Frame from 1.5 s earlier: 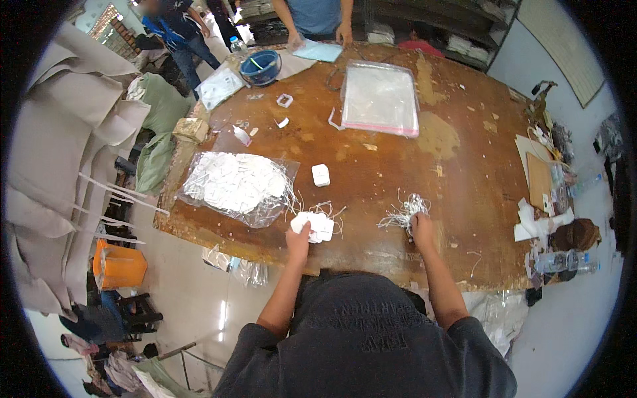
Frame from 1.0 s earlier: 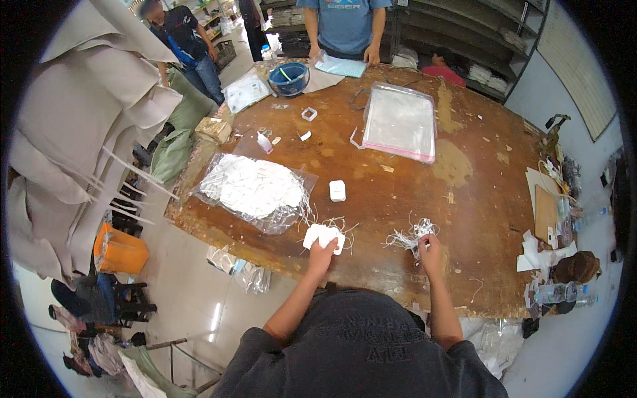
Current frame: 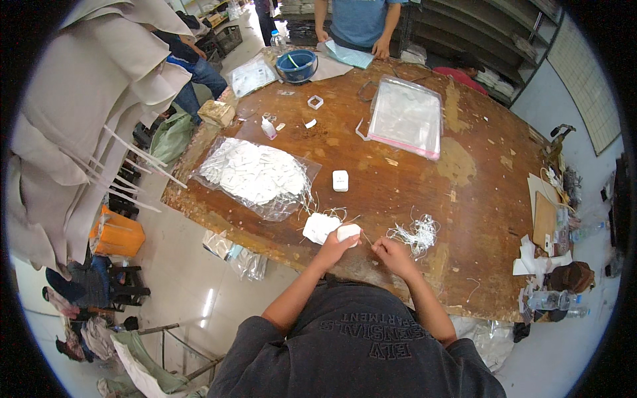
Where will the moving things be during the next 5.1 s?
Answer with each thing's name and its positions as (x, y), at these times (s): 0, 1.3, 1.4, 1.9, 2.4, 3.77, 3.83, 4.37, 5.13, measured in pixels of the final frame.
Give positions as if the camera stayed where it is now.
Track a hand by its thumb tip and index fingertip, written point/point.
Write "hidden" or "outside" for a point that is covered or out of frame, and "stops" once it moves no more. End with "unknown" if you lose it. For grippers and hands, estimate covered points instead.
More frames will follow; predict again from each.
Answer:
stack of white tags: (348, 233) (352, 227) (355, 224) (348, 212) (347, 214) (341, 239) (342, 239) (335, 241) (358, 256)
single white tag: hidden hidden hidden hidden hidden (395, 256) (398, 261) (414, 262) (401, 263)
white tag string: (367, 239) (381, 225) (377, 224) (370, 205) (369, 208) (392, 238) (391, 238) (422, 248) hidden
left hand: (356, 236)/(359, 229) (359, 227)/(359, 225) (363, 224)/(360, 222) (361, 213)/(358, 207) (363, 216)/(359, 211) (351, 240)/(347, 235) (352, 241)/(348, 236) (344, 242)/(343, 238) (366, 262)/(364, 256)
right hand: (375, 248)/(377, 249) (380, 226)/(380, 228) (377, 225)/(377, 226) (374, 205)/(375, 206) (372, 209)/(373, 211) (394, 230)/(393, 238) (391, 233)/(390, 240) (422, 246)/(420, 247) (397, 258)/(399, 254)

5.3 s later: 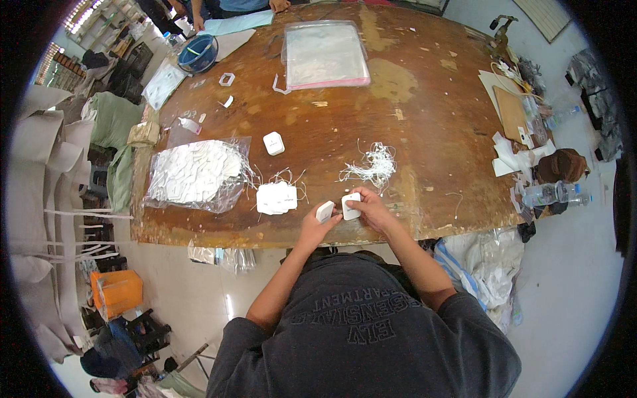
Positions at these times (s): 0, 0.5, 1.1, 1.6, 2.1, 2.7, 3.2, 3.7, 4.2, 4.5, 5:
stack of white tags: (324, 211) (306, 205) (250, 213) (284, 204) (327, 204) (325, 205) (322, 201) (321, 205) (306, 191) (304, 184) (303, 190)
single white tag: (351, 206) (328, 202) (280, 199) (280, 199) (280, 199) (280, 199) (280, 199) (280, 199) hidden hidden hidden
white tag string: hidden hidden hidden (382, 154) (334, 190) (331, 189) (327, 186) (344, 185) (327, 189) (327, 174) (317, 177)
left hand: (337, 216)/(333, 208) (319, 208)/(316, 201) (258, 207)/(252, 207) (292, 201)/(288, 196) (338, 208)/(339, 204) (335, 208)/(337, 200) (333, 204)/(335, 200) (330, 206)/(332, 202) (312, 190)/(311, 185) stops
right hand: (348, 202)/(349, 196) (339, 208)/(337, 208) (367, 168)/(369, 163) (380, 153)/(378, 159) (337, 178)/(329, 180) (329, 179)/(321, 178) (326, 181)/(318, 184) (368, 154)/(360, 154) (328, 182)/(328, 185) (328, 175)/(328, 176) (319, 178)/(321, 176)

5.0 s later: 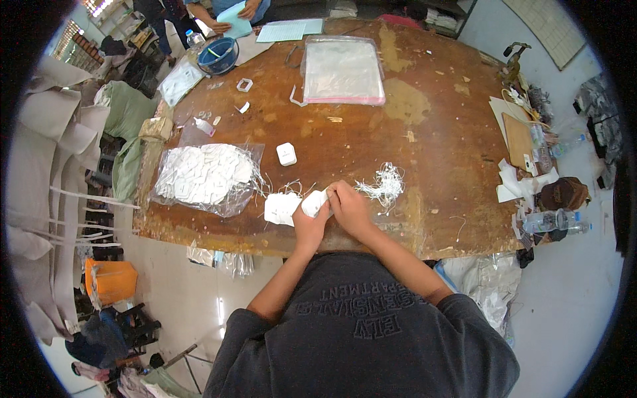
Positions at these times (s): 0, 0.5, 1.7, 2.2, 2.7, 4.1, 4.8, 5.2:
stack of white tags: (314, 203) (331, 221) (309, 198) (294, 199) (313, 197) (317, 210) (294, 212) (320, 204)
white tag string: hidden hidden (391, 174) (325, 201) (339, 191) (341, 189) hidden hidden
left hand: (326, 202)/(323, 197) (326, 216)/(330, 205) (320, 197)/(322, 195) (301, 193)/(302, 188) (321, 193)/(322, 190) (320, 211)/(318, 200) (293, 208)/(291, 206) (328, 206)/(323, 199)
right hand: (330, 192)/(332, 191) (331, 194)/(332, 201) (392, 170)/(393, 165) (341, 209)/(341, 208) (341, 190)/(345, 195) (356, 176)/(359, 183) (403, 172)/(400, 174) (405, 166)/(402, 170)

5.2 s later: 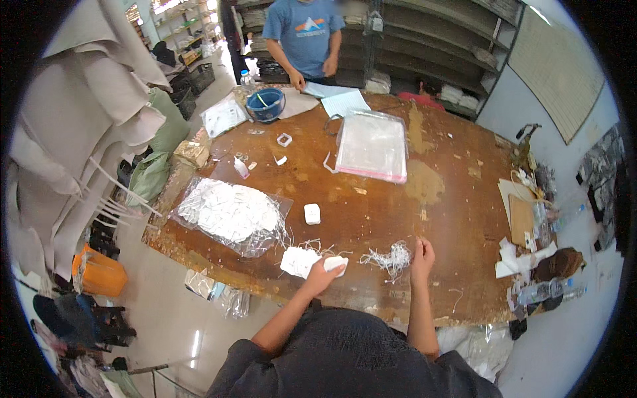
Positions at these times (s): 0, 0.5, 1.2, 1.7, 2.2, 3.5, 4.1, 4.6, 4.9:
stack of white tags: (335, 264) (349, 280) (335, 260) (335, 263) stops
white tag string: (415, 244) (359, 270) (350, 258) (350, 259) hidden hidden (353, 256) hidden hidden
left hand: (342, 266)/(338, 260) (356, 285)/(357, 274) (344, 264)/(342, 258) stops
right hand: (416, 240)/(412, 244) (358, 268)/(361, 274) (352, 255)/(352, 258) (350, 261)/(352, 262) (351, 262)/(353, 261) stops

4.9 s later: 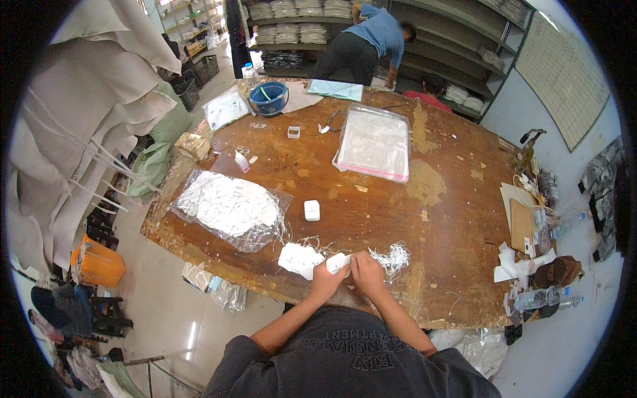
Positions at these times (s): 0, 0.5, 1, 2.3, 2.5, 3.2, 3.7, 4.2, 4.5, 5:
stack of white tags: (336, 263) (336, 263) (343, 264) (376, 302) (401, 316) (463, 307) (463, 308) (464, 292) (474, 294) (472, 297)
left hand: (346, 265)/(343, 258) (347, 265)/(343, 258) (341, 271)/(349, 261) (380, 305)/(381, 304) (404, 319)/(405, 316) (465, 307)/(468, 302) (463, 308)/(467, 303) (468, 296)/(465, 294) (477, 299)/(474, 298) (476, 302)/(474, 302)
right hand: (352, 260)/(355, 259) (350, 259)/(352, 259) (355, 259)/(349, 259) (395, 345)/(399, 344) (408, 347)/(412, 345) (517, 311)/(524, 315) (517, 310)/(528, 311) (508, 318)/(515, 322) (503, 315)/(509, 317) (498, 316)/(505, 317)

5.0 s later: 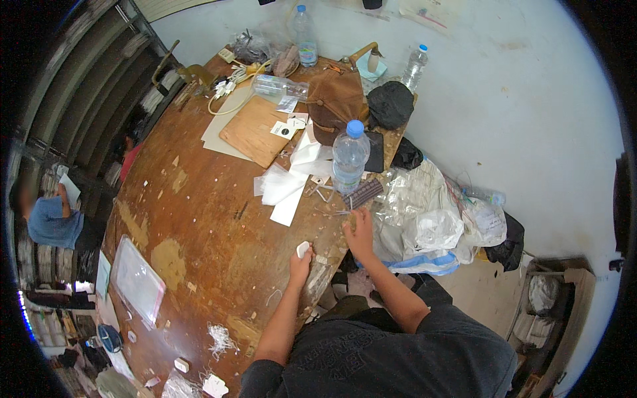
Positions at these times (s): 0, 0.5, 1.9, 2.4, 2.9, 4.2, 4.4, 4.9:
stack of white tags: (303, 250) (302, 247) (236, 377) (222, 359) (248, 326) (255, 281) (230, 307) (205, 350)
white tag string: hidden hidden hidden (205, 336) (244, 314) (267, 273) (238, 304) (207, 341)
left hand: (309, 248)/(311, 246) (306, 247)/(310, 244) (232, 375)/(235, 371) (219, 358)/(223, 352) (248, 324)/(253, 319) (264, 277)/(260, 273) (237, 303)/(233, 298) (216, 354)/(206, 349)
right hand: (345, 226)/(354, 212) (337, 228)/(343, 213) (213, 322)/(213, 319) (202, 333)/(201, 329) (243, 312)/(245, 307) (267, 274)/(269, 271) (236, 298)/(238, 296) (208, 344)/(211, 345)

